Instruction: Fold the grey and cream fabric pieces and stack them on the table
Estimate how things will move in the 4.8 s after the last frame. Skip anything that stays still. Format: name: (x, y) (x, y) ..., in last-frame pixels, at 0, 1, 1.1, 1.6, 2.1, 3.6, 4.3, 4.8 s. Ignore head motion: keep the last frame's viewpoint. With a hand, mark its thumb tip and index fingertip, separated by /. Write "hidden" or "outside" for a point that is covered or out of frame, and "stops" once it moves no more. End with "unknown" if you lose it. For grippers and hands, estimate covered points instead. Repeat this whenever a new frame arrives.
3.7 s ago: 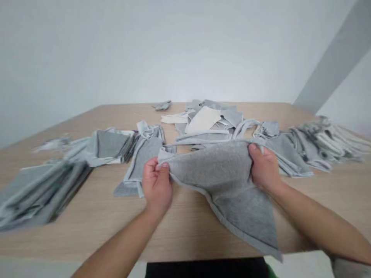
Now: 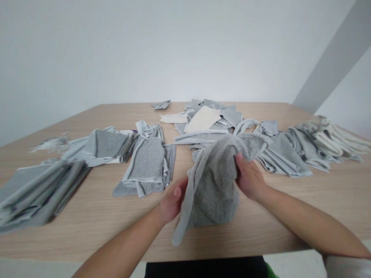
grey fabric piece with curled edges: (216, 181) (206, 192) (206, 192) (206, 186) (209, 186) (212, 182) (213, 181) (215, 180)
right hand: (235, 154)/(224, 158) (213, 188)/(201, 181) (212, 189)/(203, 180) (216, 182)/(218, 171) (230, 169)/(233, 175) (246, 155)/(251, 158) (250, 153)/(255, 154) (254, 155)/(258, 154)

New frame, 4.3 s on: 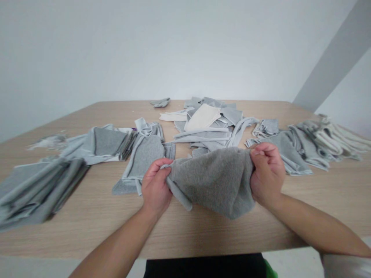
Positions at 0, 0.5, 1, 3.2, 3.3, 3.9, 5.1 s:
grey fabric piece with curled edges: (214, 179) (216, 178) (215, 179) (202, 183) (202, 182) (200, 176) (202, 180)
left hand: (171, 168)/(169, 162) (186, 171)/(182, 159) (179, 169)/(174, 157) (185, 169)/(179, 155) (184, 167)/(181, 155) (206, 197)/(213, 197) (197, 184)/(206, 181)
right hand: (253, 151)/(258, 152) (256, 153)/(261, 152) (250, 153)/(255, 152) (220, 173)/(219, 164) (221, 169)/(221, 168) (221, 184)/(233, 188) (220, 181)/(220, 184)

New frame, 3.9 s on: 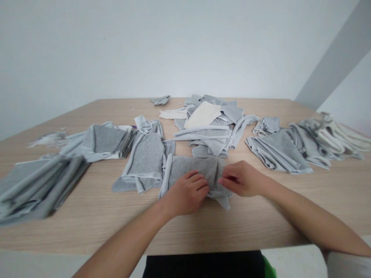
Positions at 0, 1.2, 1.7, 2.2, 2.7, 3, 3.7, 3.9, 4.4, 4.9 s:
grey fabric piece with curled edges: (198, 175) (201, 178) (202, 180) (199, 180) (202, 181) (202, 181) (203, 189) (204, 190) (205, 191) (208, 196)
left hand: (204, 195)/(212, 195) (196, 182)/(204, 179) (208, 185)/(206, 176) (200, 188)/(208, 180) (197, 185)/(206, 182) (199, 191)/(203, 194) (190, 199)/(205, 185) (197, 189)/(201, 190) (195, 193)/(198, 195) (202, 193)/(203, 196)
right hand: (219, 182)/(231, 187) (219, 180)/(218, 182) (214, 177)/(216, 179) (213, 215)/(207, 190) (215, 200)/(213, 194) (211, 219)/(212, 212) (210, 206)/(215, 200) (212, 210)/(219, 197) (226, 196)/(223, 197) (222, 190)/(230, 195)

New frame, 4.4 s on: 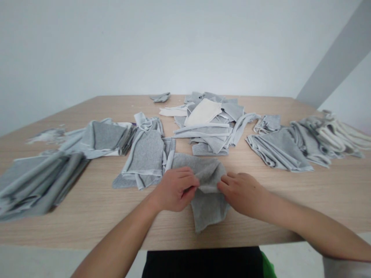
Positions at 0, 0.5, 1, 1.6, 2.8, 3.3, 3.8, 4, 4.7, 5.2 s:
grey fabric piece with curled edges: (205, 188) (208, 193) (204, 193) (203, 192) (203, 172) (201, 159) (204, 161) (206, 162) (215, 162) (214, 164)
left hand: (195, 189)/(199, 191) (203, 189)/(203, 193) (173, 157)/(173, 153) (183, 160)/(177, 169) (163, 154)/(163, 156) (150, 148)/(150, 149) (157, 146)/(160, 149) (173, 152)/(173, 151) (199, 196)/(210, 160) (192, 169)/(188, 149)
right hand: (227, 193)/(223, 194) (222, 187)/(231, 192) (221, 165)/(226, 173) (220, 165)/(224, 174) (229, 153)/(232, 157) (245, 140)/(244, 145) (242, 139)/(242, 143) (236, 143)/(235, 145) (208, 184)/(213, 182) (222, 177)/(216, 178)

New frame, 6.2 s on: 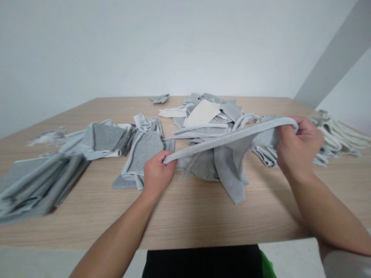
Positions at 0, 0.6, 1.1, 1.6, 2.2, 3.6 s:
grey fabric piece with curled edges: (225, 153) (217, 159) (216, 159) (211, 157) (209, 156) (199, 167)
left hand: (175, 159)/(176, 158) (175, 167)/(176, 168) (178, 170)/(172, 175) (175, 167)/(168, 176) (193, 173)/(184, 177) (172, 182)/(161, 187)
right hand: (280, 122)/(277, 123) (245, 136)/(243, 131) (226, 134)/(219, 131) (217, 126)/(224, 119) (212, 174)/(220, 174) (233, 175)/(232, 178)

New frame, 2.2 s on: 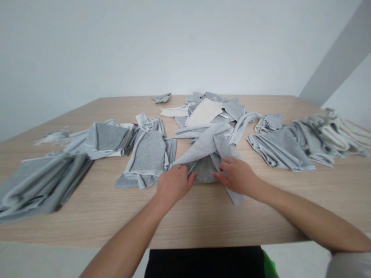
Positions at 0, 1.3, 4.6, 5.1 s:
grey fabric piece with curled edges: (211, 156) (201, 168) (206, 202) (209, 198)
left hand: (194, 173)/(186, 177) (174, 183)/(163, 187) (154, 169)/(154, 167) (159, 167)/(154, 163)
right hand: (214, 174)/(222, 174) (235, 175)/(235, 179) (244, 155)/(247, 158) (246, 155)/(251, 159)

